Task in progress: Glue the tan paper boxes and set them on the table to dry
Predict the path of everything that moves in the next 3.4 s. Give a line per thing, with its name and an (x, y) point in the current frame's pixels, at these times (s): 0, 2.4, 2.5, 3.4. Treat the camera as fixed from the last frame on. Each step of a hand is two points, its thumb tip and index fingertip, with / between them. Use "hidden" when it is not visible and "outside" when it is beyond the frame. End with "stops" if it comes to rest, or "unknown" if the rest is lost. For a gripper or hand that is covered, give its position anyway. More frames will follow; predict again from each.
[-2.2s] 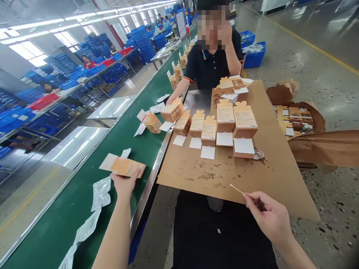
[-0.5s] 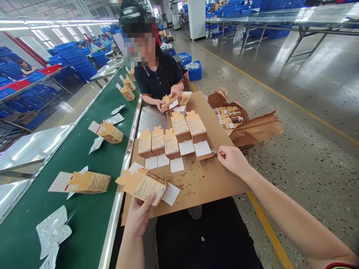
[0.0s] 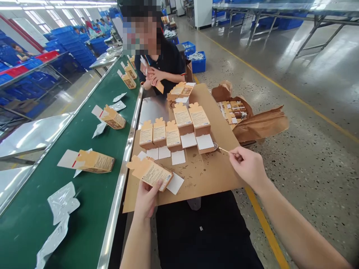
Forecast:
cotton swab: (224, 149) (217, 181) (214, 182) (177, 193)
tan paper box: (151, 173) (105, 131) stops
tan paper box: hidden (134, 134) (134, 134) (147, 176)
left hand: (161, 178)/(154, 171) (109, 156)/(101, 154) unknown
right hand: (227, 157)/(227, 163) (221, 183)/(223, 192) (220, 184)/(221, 194) (183, 194)/(184, 204)

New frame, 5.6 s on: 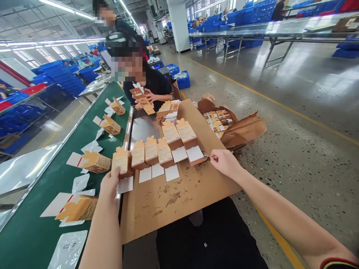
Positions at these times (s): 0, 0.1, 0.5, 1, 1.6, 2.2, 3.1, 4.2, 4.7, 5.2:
cotton swab: (208, 156) (207, 156) (208, 156) (180, 203) (197, 191) (205, 187) (221, 167) (180, 202) (192, 191) (197, 188)
tan paper box: hidden (117, 164) (128, 195) (149, 188) (161, 195) (65, 250) (90, 165) stops
tan paper box: hidden hidden hidden hidden (127, 142) (127, 142) (124, 154) (145, 189) (151, 192) (156, 195)
right hand: (213, 158)/(215, 163) (211, 158)/(213, 163) (212, 157)/(213, 161) (185, 205)/(189, 215) (201, 193)/(204, 202) (208, 189)/(212, 198) (223, 170)/(225, 178) (186, 203)/(189, 212) (195, 193)/(198, 201) (202, 190)/(207, 201)

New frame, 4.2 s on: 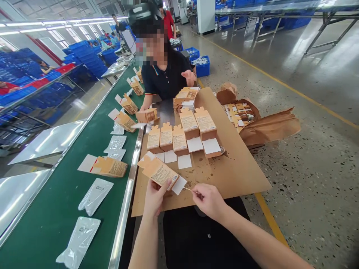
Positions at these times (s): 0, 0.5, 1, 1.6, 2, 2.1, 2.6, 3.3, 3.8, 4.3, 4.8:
cotton swab: (188, 190) (201, 182) (208, 181) (211, 178) (223, 180) (228, 177) (224, 151) (188, 191) (201, 182) (211, 183) (211, 178)
tan paper box: (161, 173) (166, 177) (170, 181) (94, 192) (88, 180) stops
tan paper box: (147, 116) (147, 116) (147, 116) (147, 116) (147, 116) (142, 138) (124, 173) (160, 175) (168, 179) (144, 187) (85, 202)
right hand: (194, 192)/(197, 201) (205, 185)/(206, 193) (213, 184)/(216, 195) (216, 181)/(219, 190) (227, 183)/(230, 191) (232, 179)/(235, 187) (226, 153)/(231, 157) (191, 193)/(196, 203) (205, 185)/(207, 194) (214, 185)/(217, 194) (215, 183)/(217, 189)

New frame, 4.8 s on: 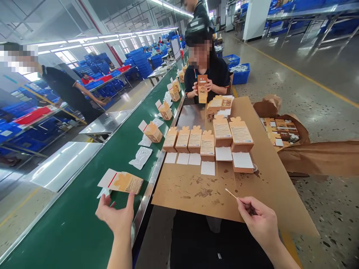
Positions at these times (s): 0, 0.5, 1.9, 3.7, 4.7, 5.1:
cotton swab: (232, 194) (239, 199) (225, 202) (254, 197) (256, 168) (261, 172)
tan paper box: (171, 138) (171, 140) (189, 189) (159, 124) stops
tan paper box: (183, 139) (183, 139) (183, 139) (173, 144) (174, 180) (178, 179)
left hand: (135, 192)/(113, 193) (171, 139)/(167, 141) (194, 196)/(175, 184) (174, 149)/(173, 154) (178, 190)/(175, 181) (184, 188)/(178, 177)
right hand: (237, 201)/(237, 208) (242, 204)/(243, 213) (230, 207)/(233, 223) (260, 201)/(260, 210) (257, 172)/(261, 176) (263, 176)/(267, 184)

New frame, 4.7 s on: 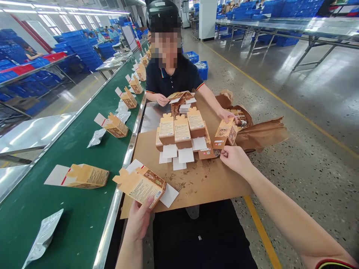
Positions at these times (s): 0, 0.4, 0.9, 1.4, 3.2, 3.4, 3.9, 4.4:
cotton swab: (220, 152) (223, 155) (181, 197) (198, 189) (224, 183) (229, 160) (224, 152) (179, 199)
tan paper box: (143, 185) (147, 182) (156, 179) (166, 185) (92, 171) stops
tan paper box: (167, 129) (167, 129) (167, 129) (167, 129) (149, 131) (141, 168) (148, 182) (151, 180)
left hand: (152, 193)/(149, 184) (158, 189)/(152, 180) (168, 188)/(157, 181) (175, 193)/(158, 188) (146, 140)/(147, 139) (141, 173)/(140, 164) (156, 188)/(148, 181) (162, 186)/(152, 181)
right hand: (221, 156)/(224, 158) (225, 158)/(229, 164) (185, 200)/(188, 209) (201, 193)/(204, 204) (230, 185)/(230, 194) (232, 165)/(234, 172) (224, 154)/(228, 159) (184, 201)/(187, 211)

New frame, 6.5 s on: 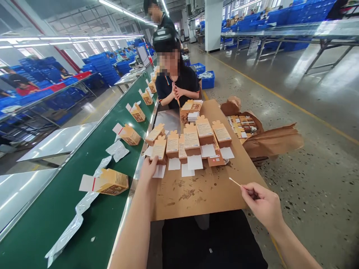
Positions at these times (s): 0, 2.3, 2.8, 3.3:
cotton swab: (236, 183) (216, 195) (232, 194) (239, 193)
tan paper box: hidden (108, 209) (106, 190) (106, 190)
right hand: (240, 185)/(241, 194) (221, 197)/(224, 210) (237, 199)/(238, 207) (245, 197)/(246, 206)

